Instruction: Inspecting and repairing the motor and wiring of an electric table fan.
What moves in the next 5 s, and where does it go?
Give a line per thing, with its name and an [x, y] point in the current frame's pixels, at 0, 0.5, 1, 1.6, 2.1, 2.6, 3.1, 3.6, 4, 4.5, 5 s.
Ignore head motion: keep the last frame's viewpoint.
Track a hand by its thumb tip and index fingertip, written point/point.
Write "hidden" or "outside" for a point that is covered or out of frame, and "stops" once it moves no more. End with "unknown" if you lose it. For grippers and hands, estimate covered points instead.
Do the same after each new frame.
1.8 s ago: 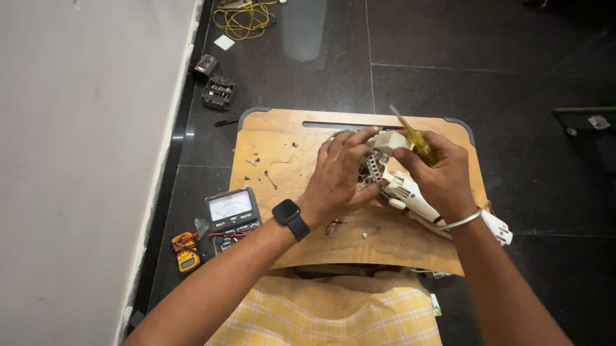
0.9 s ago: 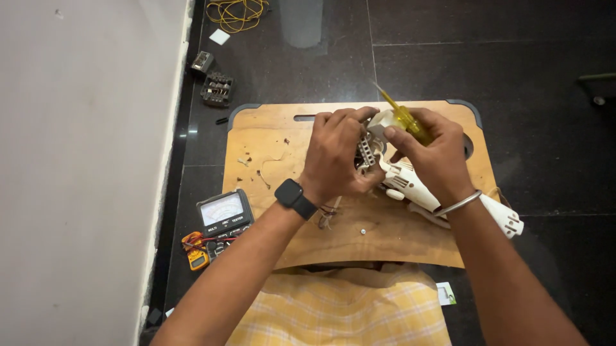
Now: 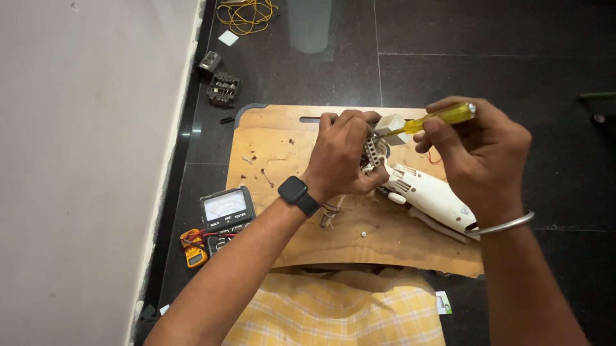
yellow-handled screwdriver: [426, 122] [424, 121] [421, 120] [427, 130] [417, 111] [415, 122] [414, 125] [408, 127] [411, 127] [413, 128] [390, 128]
left hand: [381, 165]/[370, 133] [382, 166]/[370, 131] [383, 165]/[373, 127] [383, 164]/[376, 119] [387, 166]/[375, 118] [385, 165]/[374, 117] [386, 162]/[372, 118] [386, 164]/[375, 115] [385, 162]/[377, 117] [382, 165]/[377, 117] [389, 159]/[381, 119]
right hand: [430, 116]/[430, 111] [425, 112]/[428, 110] [422, 109]/[428, 108] [411, 111]/[438, 115] [430, 109]/[425, 92] [406, 117]/[450, 110] [431, 143]/[450, 114] [420, 140]/[438, 121] [404, 118]/[430, 118] [410, 138]/[430, 130] [405, 139]/[437, 130]

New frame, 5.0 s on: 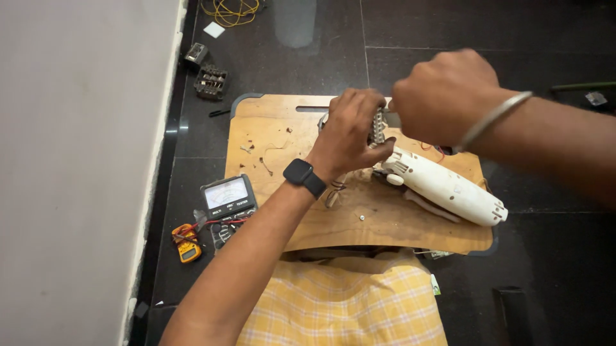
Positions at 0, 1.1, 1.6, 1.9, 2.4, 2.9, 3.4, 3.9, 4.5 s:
yellow-handled screwdriver: [391, 111] [391, 108] [410, 110] [402, 111] [388, 113] [388, 113] [387, 113] [391, 111] [385, 112]
left hand: [388, 142]/[382, 102] [392, 136]/[378, 108] [391, 135]/[377, 107] [392, 136]/[378, 108] [396, 136]/[380, 111] [395, 135]/[379, 112] stops
right hand: [405, 121]/[435, 112] [415, 104]/[422, 90] [412, 123]/[433, 115] [406, 103]/[432, 101] [423, 112]/[418, 91] [414, 102]/[431, 92] [409, 108]/[411, 102] [418, 104]/[413, 100] [410, 109]/[403, 106]

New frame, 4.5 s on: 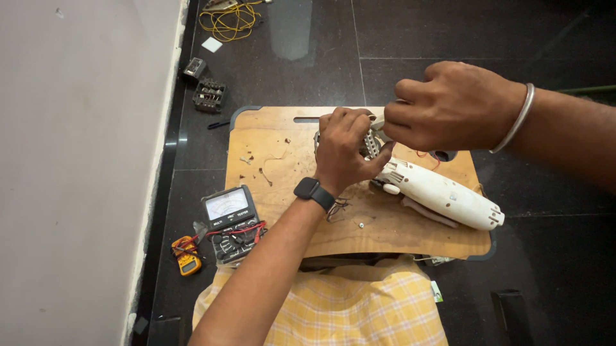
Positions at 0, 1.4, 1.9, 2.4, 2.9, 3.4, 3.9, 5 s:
yellow-handled screwdriver: [381, 123] [385, 126] hidden hidden hidden hidden [394, 125] hidden
right hand: [405, 120]/[398, 117] [400, 129]/[427, 135] [396, 125]/[425, 118] [404, 130]/[407, 110] [394, 141]/[408, 133] [400, 124]/[424, 114] [398, 138]/[412, 124] [403, 133]/[416, 123]

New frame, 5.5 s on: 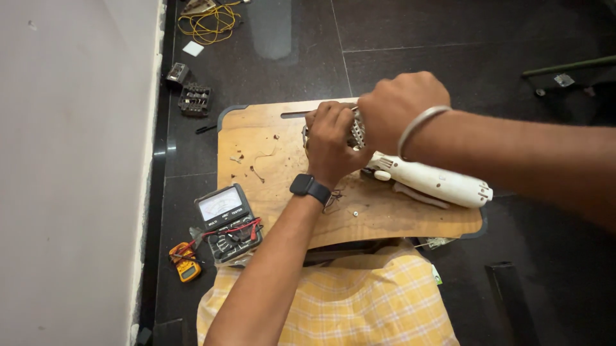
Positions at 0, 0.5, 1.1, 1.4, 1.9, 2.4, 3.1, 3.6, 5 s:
yellow-handled screwdriver: hidden hidden hidden hidden [434, 95] [423, 114] [413, 106] [419, 130] [390, 210]
table fan motor with white stand: [391, 165] [391, 161] [393, 160] [397, 156] [409, 159] [421, 157] [410, 154] [413, 160] [396, 159]
left hand: [375, 134]/[356, 119] [376, 134]/[360, 117] [383, 129]/[364, 111] [382, 127]/[365, 111] [387, 139]/[370, 117] [378, 141]/[368, 122] [379, 134]/[363, 118] [370, 147]/[367, 114] [337, 144]/[339, 115]
right hand: [371, 126]/[391, 126] [394, 120]/[393, 106] [376, 128]/[402, 122] [383, 118]/[397, 112] [409, 113]/[421, 99] [389, 126]/[385, 113] [391, 115]/[380, 109] [403, 114]/[391, 120] [356, 111]/[356, 103]

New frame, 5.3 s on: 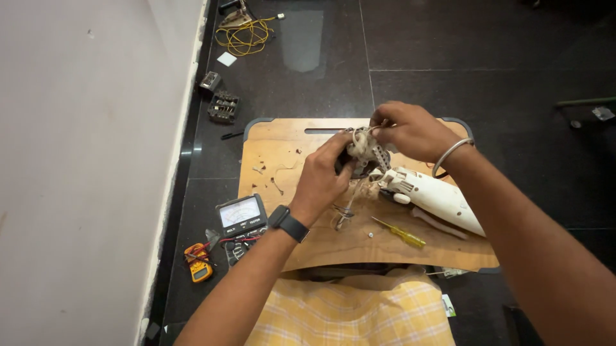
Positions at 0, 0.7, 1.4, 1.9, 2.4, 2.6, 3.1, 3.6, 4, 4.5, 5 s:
table fan motor with white stand: [406, 184] [413, 181] [412, 184] [416, 186] [415, 187] [415, 190] [420, 196] [409, 195] [402, 191] [406, 196] [411, 203]
left hand: [355, 163]/[353, 136] [353, 161]/[354, 132] [355, 160]/[355, 131] [360, 161]/[364, 138] [356, 170]/[360, 149] [347, 180]/[358, 160] [341, 209]/[349, 187] [324, 222]/[324, 197] [321, 222]/[324, 204] [328, 198]/[319, 189] [336, 212]/[322, 194]
right hand: [374, 136]/[375, 133] [400, 157]/[400, 151] [400, 184]/[397, 177] [398, 180]/[397, 170] [387, 186]/[386, 179] [387, 190]/[382, 181] [384, 200]/[374, 183] [358, 199]/[353, 194] [355, 204]/[350, 199] [358, 205]/[353, 201] [361, 203]/[356, 200]

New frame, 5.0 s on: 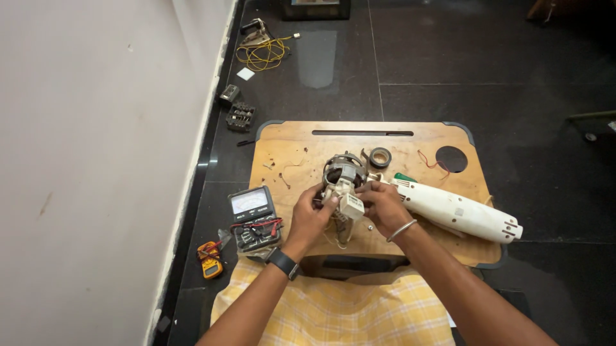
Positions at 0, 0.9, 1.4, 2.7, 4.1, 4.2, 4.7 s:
table fan motor with white stand: [404, 193] [413, 190] [417, 187] [407, 186] [405, 189] [405, 189] [409, 187]
left hand: [335, 199]/[324, 185] [354, 159]/[360, 135] [361, 148]/[366, 125] [359, 151]/[360, 132] [358, 148]/[357, 126] [359, 146]/[358, 126] [355, 149]/[358, 132]
right hand: [360, 195]/[356, 191] [396, 159]/[381, 149] [393, 160]/[393, 152] [398, 160]/[392, 165] [412, 169]/[398, 171] [393, 171]/[380, 170] [378, 168]/[376, 157]

